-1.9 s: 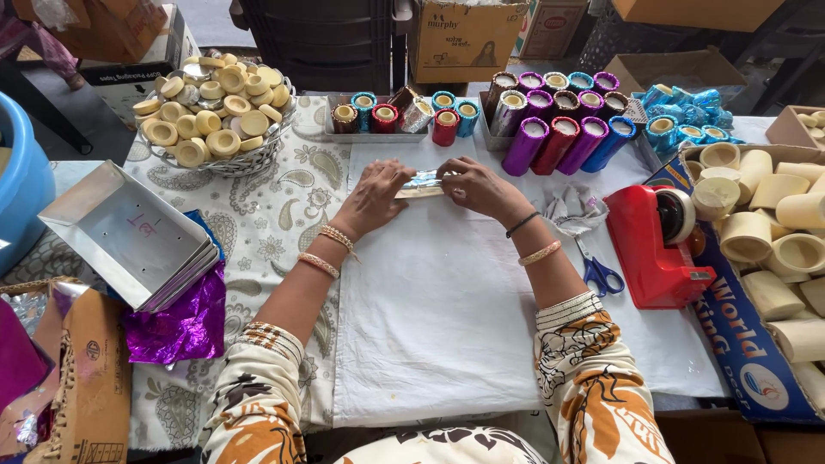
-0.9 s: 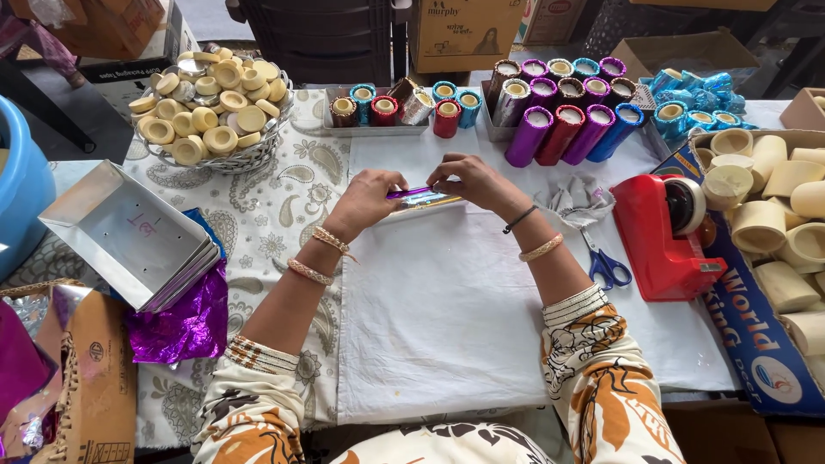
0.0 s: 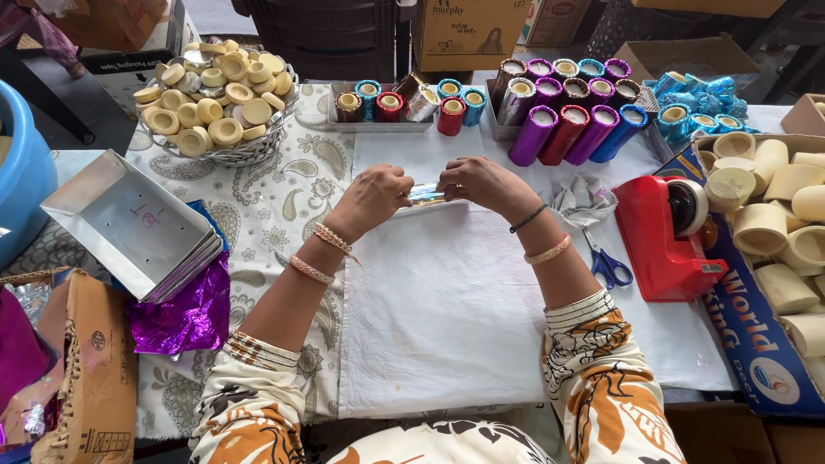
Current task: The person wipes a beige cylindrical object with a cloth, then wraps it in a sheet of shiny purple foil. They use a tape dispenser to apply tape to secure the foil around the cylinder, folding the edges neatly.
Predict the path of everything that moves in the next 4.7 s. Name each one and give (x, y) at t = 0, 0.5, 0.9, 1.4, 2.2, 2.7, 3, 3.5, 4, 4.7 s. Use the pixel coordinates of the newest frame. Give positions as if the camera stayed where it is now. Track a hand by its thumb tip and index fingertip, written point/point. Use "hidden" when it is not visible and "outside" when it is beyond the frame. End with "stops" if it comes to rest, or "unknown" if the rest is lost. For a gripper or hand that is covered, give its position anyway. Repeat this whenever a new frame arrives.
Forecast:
piece of clear tape: hidden hidden hidden hidden (694, 251) (700, 248) (702, 263) hidden hidden (433, 189)
left hand: (413, 202)/(402, 193) (412, 189)/(401, 181) (425, 208)/(428, 186) (419, 197)/(430, 179) (422, 202)/(432, 184) (417, 199)/(428, 184) (419, 203)/(428, 190) (425, 210)/(427, 197) stops
right hand: (443, 197)/(442, 191) (442, 197)/(444, 193) (443, 197)/(450, 191) (569, 196)/(580, 197) (704, 257)/(710, 258) (711, 260)/(713, 258) (707, 273)/(714, 269) (693, 291)/(693, 293) (487, 211)/(487, 210) (437, 181)/(442, 188)

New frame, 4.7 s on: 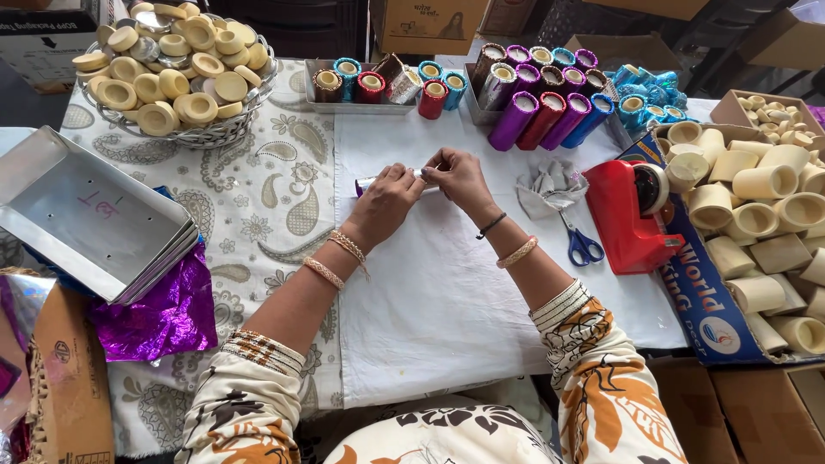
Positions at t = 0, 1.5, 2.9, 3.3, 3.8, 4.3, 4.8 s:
cylinder wrapped in silver and purple foil: (405, 182) (415, 181) (430, 183) stops
left hand: (408, 189)/(416, 182) (403, 203)/(404, 154) (430, 172)/(424, 154) (431, 168)/(412, 147) (435, 167)/(413, 147) (437, 167)/(414, 147) (435, 168)/(416, 161)
right hand: (424, 165)/(428, 172) (469, 148)/(455, 162) (431, 201)/(431, 157) (441, 185)/(441, 153) (432, 175)/(442, 153) (440, 174)/(456, 163) (435, 166)/(453, 165)

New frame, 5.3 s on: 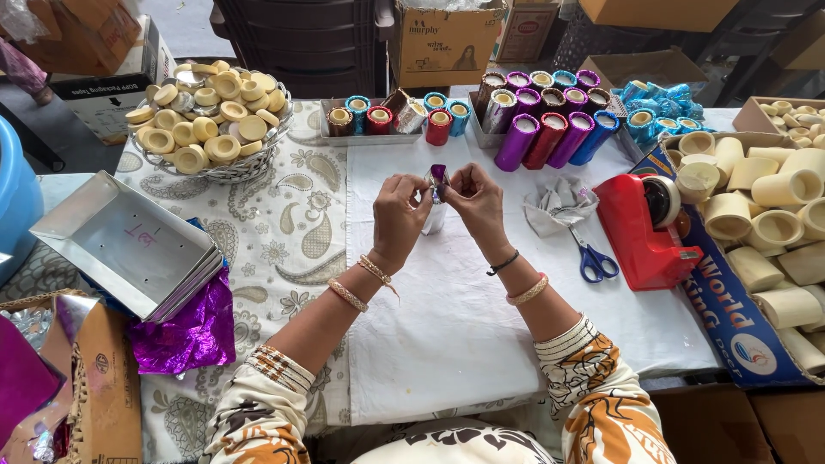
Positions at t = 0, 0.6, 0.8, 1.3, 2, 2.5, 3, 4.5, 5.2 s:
left hand: (430, 191)/(425, 186) (431, 199)/(434, 189) (433, 199)/(436, 189) (433, 202)/(438, 190) (431, 200)/(435, 185) (430, 198)/(437, 185) (433, 197)/(436, 188) (431, 201)/(443, 186) (441, 214)/(443, 184)
right hand: (438, 185)/(453, 186) (440, 184)/(450, 186) (441, 185)/(447, 185) (445, 185)/(446, 178) (444, 191)/(447, 174) (444, 184)/(452, 163) (438, 183)/(430, 173) (471, 203)/(461, 197) (467, 201)/(454, 186)

